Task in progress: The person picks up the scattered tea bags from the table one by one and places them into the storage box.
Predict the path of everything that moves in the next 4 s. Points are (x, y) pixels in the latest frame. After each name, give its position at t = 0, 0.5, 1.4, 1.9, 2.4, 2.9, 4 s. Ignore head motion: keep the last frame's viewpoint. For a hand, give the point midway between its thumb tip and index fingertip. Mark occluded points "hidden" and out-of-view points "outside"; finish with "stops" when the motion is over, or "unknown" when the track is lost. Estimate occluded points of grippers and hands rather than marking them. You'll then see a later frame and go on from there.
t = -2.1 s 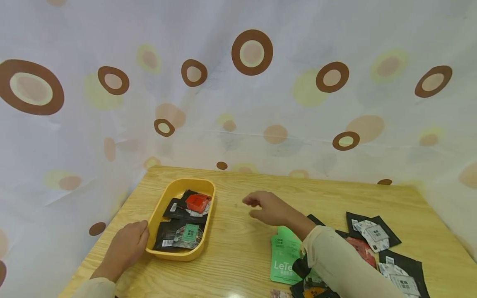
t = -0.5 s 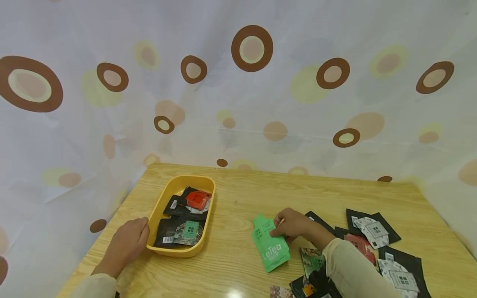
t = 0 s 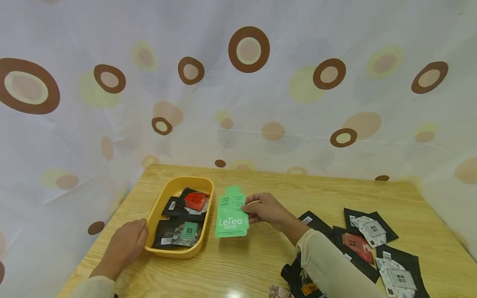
green LeTea pouch: (232, 214) (198, 216) (188, 227) stops
black tea packet with barcode: (353, 267) (353, 267) (353, 267) (353, 267) (354, 270) hidden (271, 215)
right hand: (248, 206) (215, 208) (234, 205) (322, 228) (348, 250) unknown

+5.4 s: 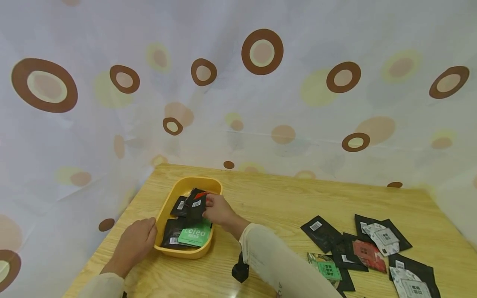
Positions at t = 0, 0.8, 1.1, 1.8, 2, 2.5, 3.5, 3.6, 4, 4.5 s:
black tea packet with barcode: (196, 204) (188, 219) stops
black tea packet with barcode: (321, 233) (321, 233) (319, 233) (319, 233) (314, 233) (262, 211) (201, 203) (197, 201) stops
right hand: (211, 203) (304, 201) (320, 215) (325, 223) (320, 219) (278, 203) (218, 197) (215, 195) (219, 194) (293, 213)

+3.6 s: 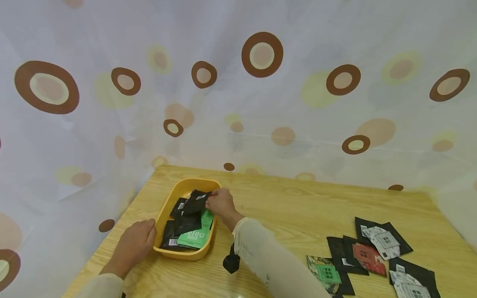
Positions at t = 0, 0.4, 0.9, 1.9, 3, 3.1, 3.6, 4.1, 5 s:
tea packet with green label: (328, 273) (328, 273) (328, 273) (325, 273) (277, 246) (267, 238) (220, 220) (198, 226) (190, 231)
right hand: (215, 196) (219, 195) (292, 215) (320, 262) (284, 229) (276, 223) (236, 209) (215, 215) (271, 241)

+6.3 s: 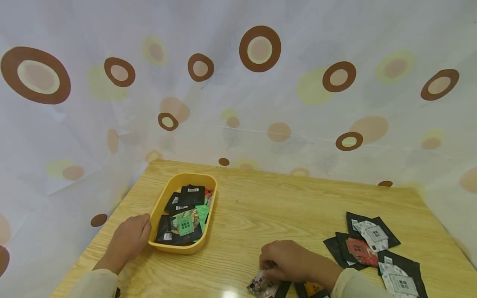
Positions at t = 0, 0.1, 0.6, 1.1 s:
tea packet with beige-pink label: (267, 286) (263, 279) (227, 236) (201, 201)
right hand: (265, 269) (262, 261) (237, 219) (220, 190)

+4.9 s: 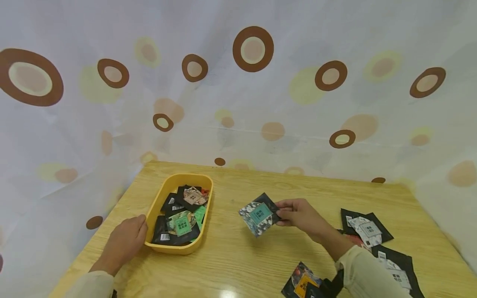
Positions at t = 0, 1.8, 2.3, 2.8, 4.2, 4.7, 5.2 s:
tea packet with teal label: (260, 214) (180, 227) stops
black tea packet with barcode: (320, 293) (320, 293) (318, 294) (319, 288) (195, 206) (180, 206) (180, 206)
right hand: (281, 205) (319, 292) (322, 290) (327, 284) (216, 198) (210, 191) (245, 216)

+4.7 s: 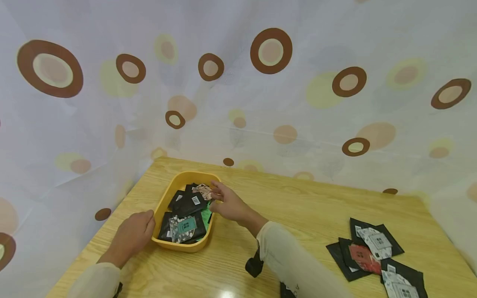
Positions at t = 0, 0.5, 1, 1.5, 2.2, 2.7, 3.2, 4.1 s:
black tea packet with barcode: (287, 291) (287, 291) (301, 283) (298, 277) (263, 234) (208, 206) (188, 204) (188, 204)
right hand: (218, 191) (253, 219) (301, 263) (301, 270) (273, 228) (225, 203) (220, 194) (310, 281)

